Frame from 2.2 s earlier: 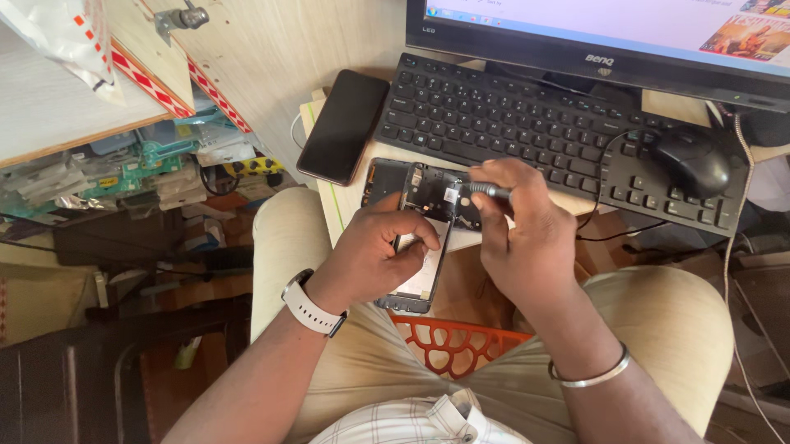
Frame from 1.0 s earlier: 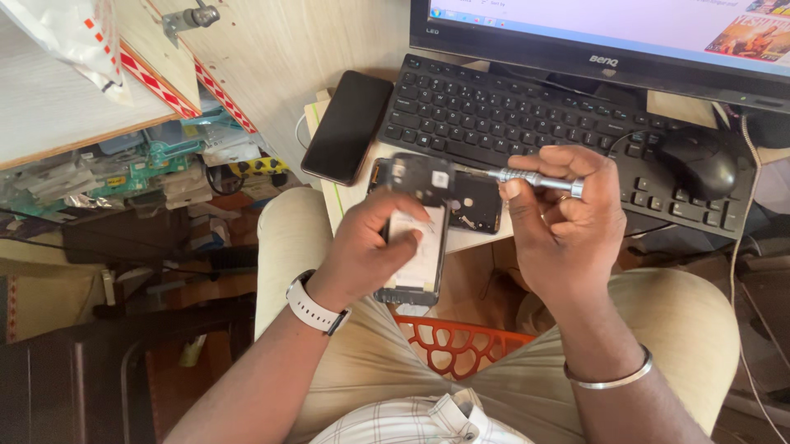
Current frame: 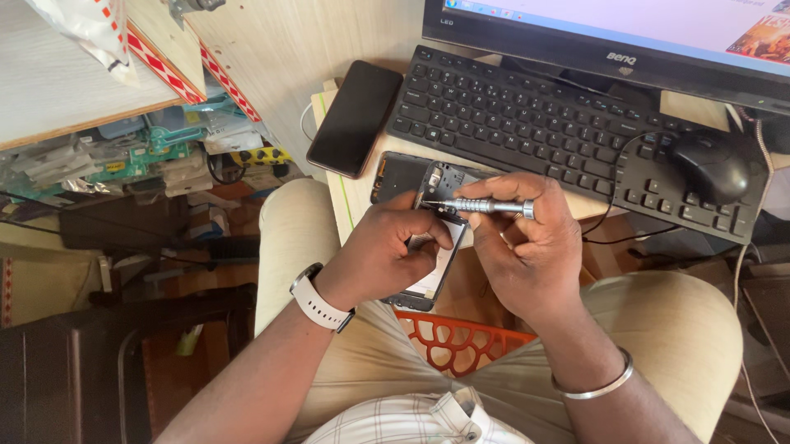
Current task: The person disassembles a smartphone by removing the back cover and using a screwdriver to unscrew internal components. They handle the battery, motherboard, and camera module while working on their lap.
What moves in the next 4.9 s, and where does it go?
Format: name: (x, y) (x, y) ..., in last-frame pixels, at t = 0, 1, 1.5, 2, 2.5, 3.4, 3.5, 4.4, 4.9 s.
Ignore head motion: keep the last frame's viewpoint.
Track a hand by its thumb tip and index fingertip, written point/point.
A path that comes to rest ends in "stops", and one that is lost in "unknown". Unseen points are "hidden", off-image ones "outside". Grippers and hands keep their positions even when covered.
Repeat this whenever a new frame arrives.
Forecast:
opened smartphone with exposed battery: (431, 238) (429, 238) (430, 238) (429, 237) (354, 190) (414, 209) stops
silver precision screwdriver: (480, 206) (465, 215) (467, 214) (464, 214) (450, 200) (492, 195) stops
left hand: (432, 250)/(445, 243) (428, 250)/(442, 242) (429, 250)/(442, 243) (425, 251)/(439, 245) (339, 194)/(338, 183) (429, 212)/(433, 202) stops
right hand: (471, 215)/(493, 187) (453, 228)/(475, 194) (443, 220)/(470, 191) (455, 222)/(473, 193) (439, 208)/(447, 184) (496, 196)/(503, 175) (496, 196)/(504, 174) (492, 202)/(509, 176) (495, 202)/(510, 176)

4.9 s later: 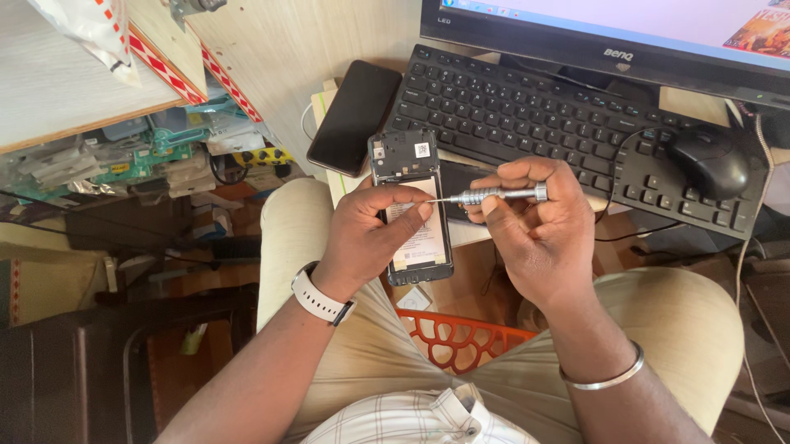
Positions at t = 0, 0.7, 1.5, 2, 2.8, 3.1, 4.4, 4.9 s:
opened smartphone with exposed battery: (411, 207) (423, 239) (430, 244) (429, 246) (428, 244) (429, 244) (384, 206) (408, 223)
silver precision screwdriver: (490, 196) (512, 195) (499, 193) (495, 192) (491, 188) (494, 193) (520, 198) (476, 206)
left hand: (429, 209)/(430, 202) (428, 242)/(443, 236) (432, 255)/(452, 247) (433, 257)/(452, 251) (433, 256)/(451, 248) (435, 256)/(452, 248) (377, 202)/(382, 193) (407, 225)/(415, 217)
right hand: (491, 199)/(507, 172) (500, 200)/(533, 174) (488, 199)/(511, 176) (478, 198)/(505, 172) (480, 198)/(502, 166) (470, 192)/(496, 169) (492, 198)/(500, 187) (473, 214)/(476, 209)

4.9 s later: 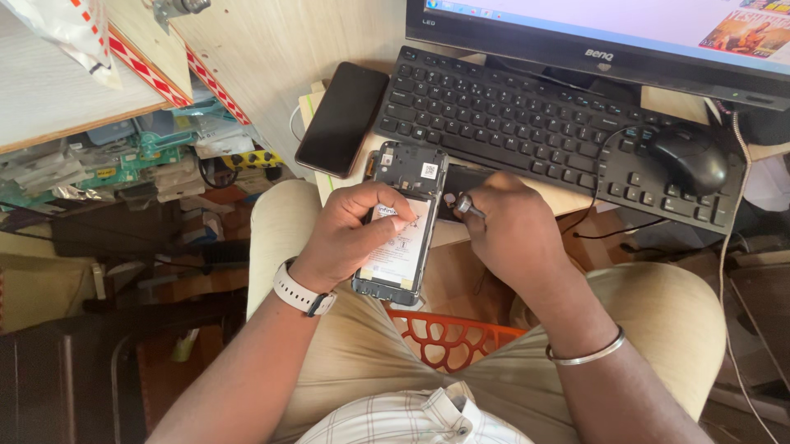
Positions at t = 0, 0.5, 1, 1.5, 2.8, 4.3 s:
opened smartphone with exposed battery: (400, 223) (404, 226) (404, 225) (405, 225) (416, 238) (406, 245)
silver precision screwdriver: (468, 206) (461, 202) (490, 194) (472, 193) (526, 176) (543, 184)
small lavender fingerprint sensor: (449, 199) (449, 199) (449, 199) hidden (434, 206) hidden
left hand: (400, 226)/(407, 217) (403, 230)/(413, 222) (404, 228)/(413, 223) (403, 228)/(413, 223) (417, 241)/(427, 241) (414, 205)/(415, 163)
right hand: (465, 214)/(469, 209) (469, 217)/(479, 199) (475, 197)/(479, 188) (456, 201)/(463, 191) (474, 182)/(494, 171) (503, 181)/(512, 166)

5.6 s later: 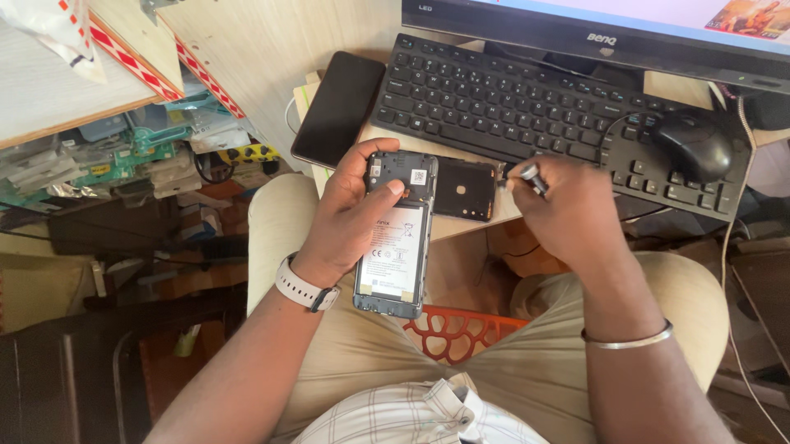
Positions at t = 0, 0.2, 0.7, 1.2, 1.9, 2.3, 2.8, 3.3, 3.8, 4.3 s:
opened smartphone with exposed battery: (395, 233) (393, 233) (389, 231) (379, 227) (358, 261) (384, 279) (401, 250) (431, 324) (427, 252) (420, 195)
silver precision screwdriver: (535, 180) (531, 178) (530, 184) (500, 216) (594, 195) (746, 218) (437, 206) (406, 192) (533, 164) (476, 244)
lavender phone back cover with black inside: (444, 186) (444, 186) (444, 186) (434, 183) (455, 173) (540, 243) (368, 381) (387, 342) (407, 267) (409, 202)
small lavender fingerprint sensor: hidden hidden hidden hidden (357, 213) (383, 233) hidden hidden hidden hidden
left hand: (399, 188)/(400, 148) (397, 186)/(398, 146) (391, 183)/(393, 144) (376, 177)/(380, 137) (332, 198)/(357, 189) (348, 193)/(388, 215) (381, 202)/(449, 253) (416, 241)/(444, 247) (413, 200)/(426, 186) (398, 155)/(384, 105)
right hand: (515, 183)/(515, 173) (510, 181)/(513, 169) (505, 194)/(510, 171) (488, 228)/(488, 218) (545, 180)/(564, 168) (653, 211)/(672, 206) (410, 251)/(417, 242) (397, 234)/(404, 227) (480, 167)/(493, 196) (431, 264)/(434, 234)

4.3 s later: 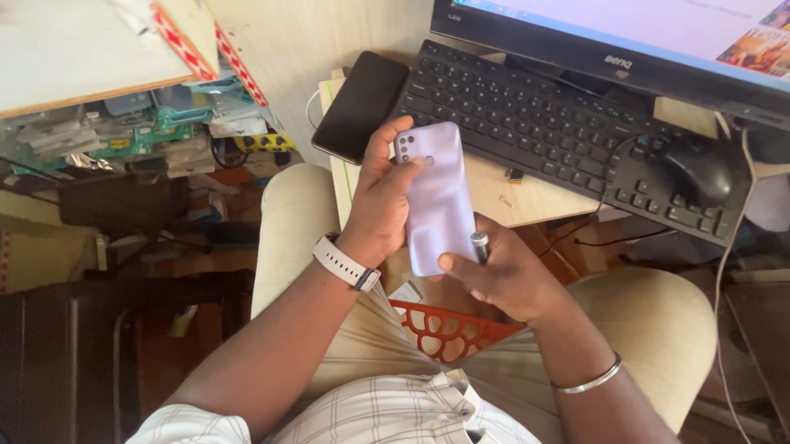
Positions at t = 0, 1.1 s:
opened smartphone with exposed battery: (436, 201) (439, 241)
silver precision screwdriver: (481, 247) (497, 216)
lavender phone back cover with black inside: (437, 199) (441, 239)
left hand: (420, 164)/(412, 121) (451, 194)/(462, 170)
right hand: (442, 260)/(442, 237) (466, 212)/(471, 226)

